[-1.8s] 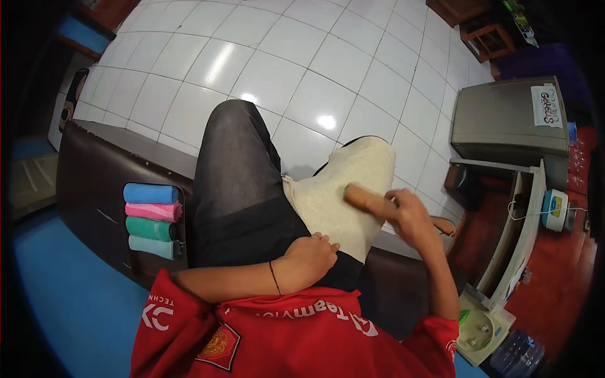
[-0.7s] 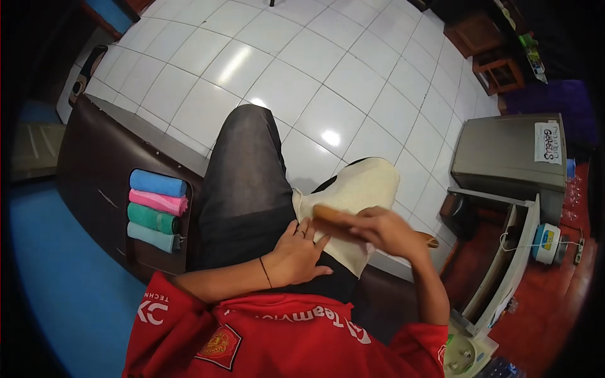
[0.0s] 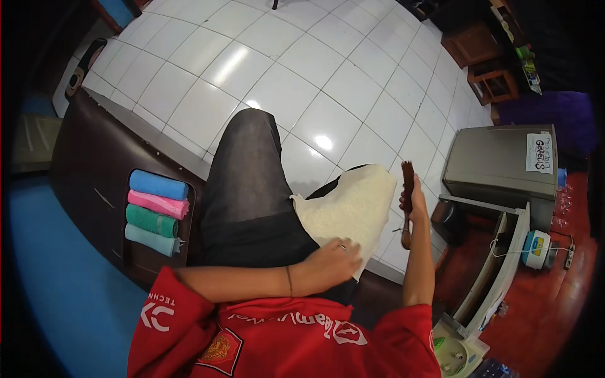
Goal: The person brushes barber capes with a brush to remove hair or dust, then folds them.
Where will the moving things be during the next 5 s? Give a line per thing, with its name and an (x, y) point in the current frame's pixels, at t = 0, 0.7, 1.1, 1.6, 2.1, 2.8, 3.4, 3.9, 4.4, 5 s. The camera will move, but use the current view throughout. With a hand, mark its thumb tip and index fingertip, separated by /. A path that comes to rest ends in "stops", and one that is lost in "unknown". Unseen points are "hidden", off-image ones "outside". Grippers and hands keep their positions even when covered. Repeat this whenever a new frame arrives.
cream cloth: (348, 210) (425, 198) (368, 234) (349, 237) (352, 236) (357, 232) (372, 229) (344, 230) (331, 225) (334, 228)
wooden brush: (407, 203) (459, 230) (407, 301) (375, 227) (372, 215) (394, 223) (387, 270) (380, 231) (374, 240) (382, 251)
left hand: (343, 274)/(350, 257) (382, 190)/(395, 182) (307, 261)/(318, 261) (301, 268)/(313, 266) (302, 266)/(314, 265) (305, 264)/(315, 263) (313, 222)/(328, 228) (264, 201)/(267, 209) (250, 199)/(252, 205) (255, 199)/(256, 207)
right hand: (410, 176)/(403, 187) (470, 216)/(466, 212) (404, 293)/(409, 289) (356, 225)/(348, 213) (347, 222)/(337, 212) (390, 222)/(392, 206) (403, 259)/(393, 253) (381, 226)/(389, 214) (382, 232)/(393, 218) (396, 239)/(395, 229)

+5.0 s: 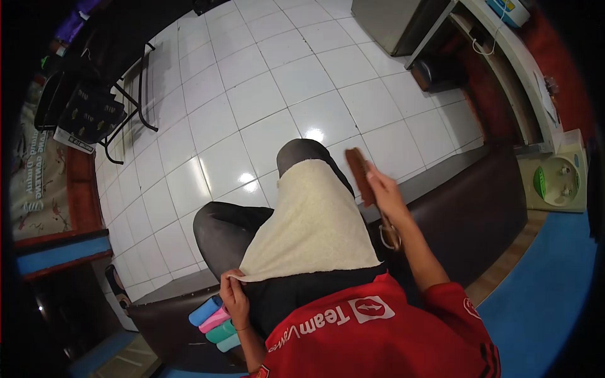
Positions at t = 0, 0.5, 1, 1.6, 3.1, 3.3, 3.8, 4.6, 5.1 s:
cream cloth: (310, 227) (304, 225) (291, 232) (259, 141) (280, 192) (298, 214) (292, 214) (294, 214) (298, 212)
wooden brush: (372, 194) (380, 199) (324, 188) (389, 80) (397, 212) (393, 233) (352, 234) (350, 231) (358, 168)
left hand: (233, 275)/(240, 277) (232, 273)/(240, 272) (280, 208)/(285, 172) (204, 167)/(200, 159) (230, 258)/(234, 247) (248, 272)/(252, 264) (339, 266)/(340, 242) (330, 273)/(336, 254) (329, 273)/(337, 255)
right hand: (368, 174)/(363, 163) (369, 178)/(369, 180) (288, 212)/(294, 182) (365, 43)/(370, 28) (377, 210)/(388, 202) (374, 233)/(381, 227) (350, 232)/(338, 206) (343, 243)/(327, 232) (346, 151)/(342, 135)

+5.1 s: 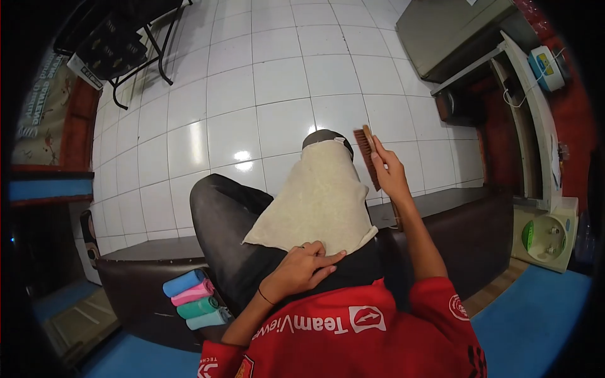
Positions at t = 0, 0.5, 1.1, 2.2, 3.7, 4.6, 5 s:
cream cloth: (316, 202) (319, 199) (308, 210) (302, 201) (329, 203) (315, 215) (317, 217)
wooden brush: (380, 175) (369, 169) (344, 190) (346, 161) (417, 233) (321, 152) (343, 169)
left hand: (333, 270)/(345, 254) (333, 270)/(347, 253) (327, 270)/(334, 246) (354, 254)/(350, 238) (285, 262)/(291, 259) (289, 269)/(297, 264) (279, 262)/(284, 258)
right hand: (374, 155)/(373, 139) (360, 158)/(358, 145) (343, 190)/(321, 185) (336, 133)/(343, 142) (404, 226)/(416, 211) (322, 141)/(307, 128) (343, 163)/(328, 150)

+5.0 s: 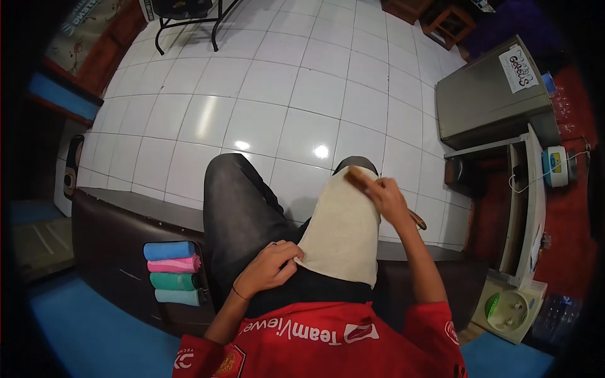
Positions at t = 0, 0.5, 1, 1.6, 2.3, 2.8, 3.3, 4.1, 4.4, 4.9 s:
cream cloth: (342, 231) (337, 234) (324, 231) (324, 234) (336, 233) (343, 235) (303, 171) (306, 197) stops
wooden brush: (381, 197) (367, 231) (396, 196) (381, 239) (422, 326) (434, 324) stops
left hand: (291, 261)/(299, 259) (267, 246)/(272, 247) (235, 241)/(237, 245) (234, 242)/(237, 244) (273, 222)/(277, 216) (282, 225)/(283, 220) (194, 176)/(198, 165) (301, 189)/(301, 183) stops
right hand: (369, 192)/(363, 175) (362, 237)/(350, 219) (391, 189)/(394, 174) (374, 215)/(370, 209) (430, 315)/(447, 312) (382, 275)/(374, 279) (360, 166)/(368, 156) (314, 181)/(311, 173) (313, 183)/(311, 175) (307, 186)/(309, 181)

